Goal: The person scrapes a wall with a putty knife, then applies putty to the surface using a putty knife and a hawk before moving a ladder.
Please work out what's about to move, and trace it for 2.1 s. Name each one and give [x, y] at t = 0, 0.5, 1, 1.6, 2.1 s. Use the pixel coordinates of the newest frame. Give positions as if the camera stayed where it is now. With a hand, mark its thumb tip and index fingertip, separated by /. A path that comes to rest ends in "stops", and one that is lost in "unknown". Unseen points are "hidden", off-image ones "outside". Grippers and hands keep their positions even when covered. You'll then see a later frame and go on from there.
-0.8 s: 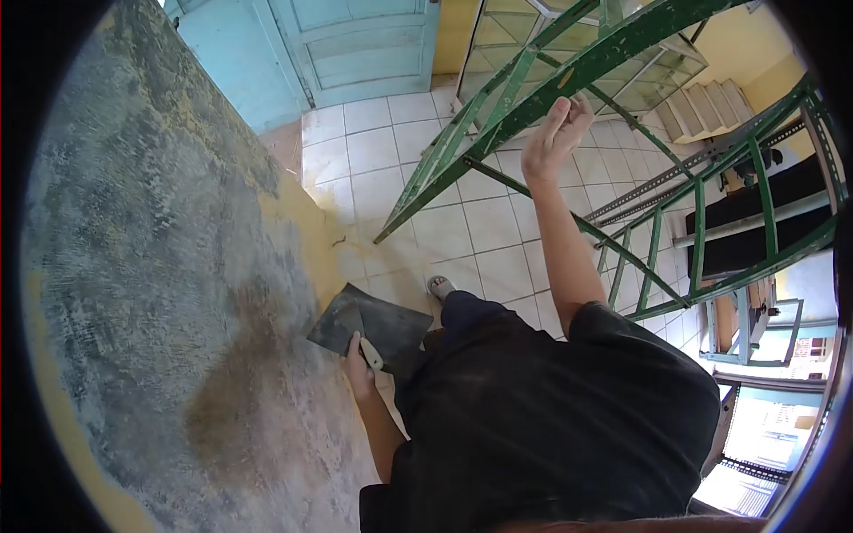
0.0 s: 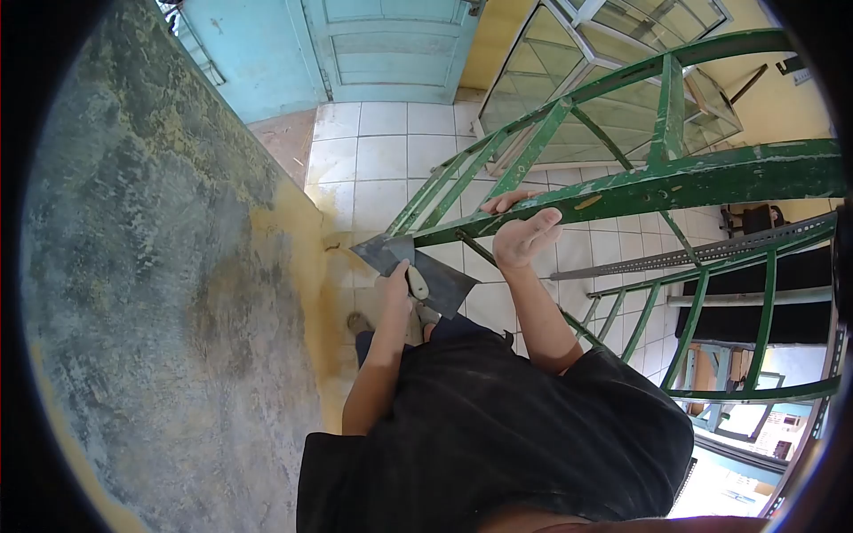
green metal stepladder: [640, 191] [616, 103] [604, 61] [576, 39] [558, 41]
putty knife with dark rectangular sheet: [414, 274] [414, 209] [425, 164] [400, 167] [327, 255]
left hand: [406, 260]/[401, 260] [413, 191]/[408, 194] [428, 148]/[421, 152] [394, 160]/[386, 163] [317, 249]/[313, 252]
right hand: [559, 212]/[521, 195] [545, 120]/[523, 121] [536, 77]/[528, 82] [532, 48]/[528, 55] [518, 46]/[523, 57]

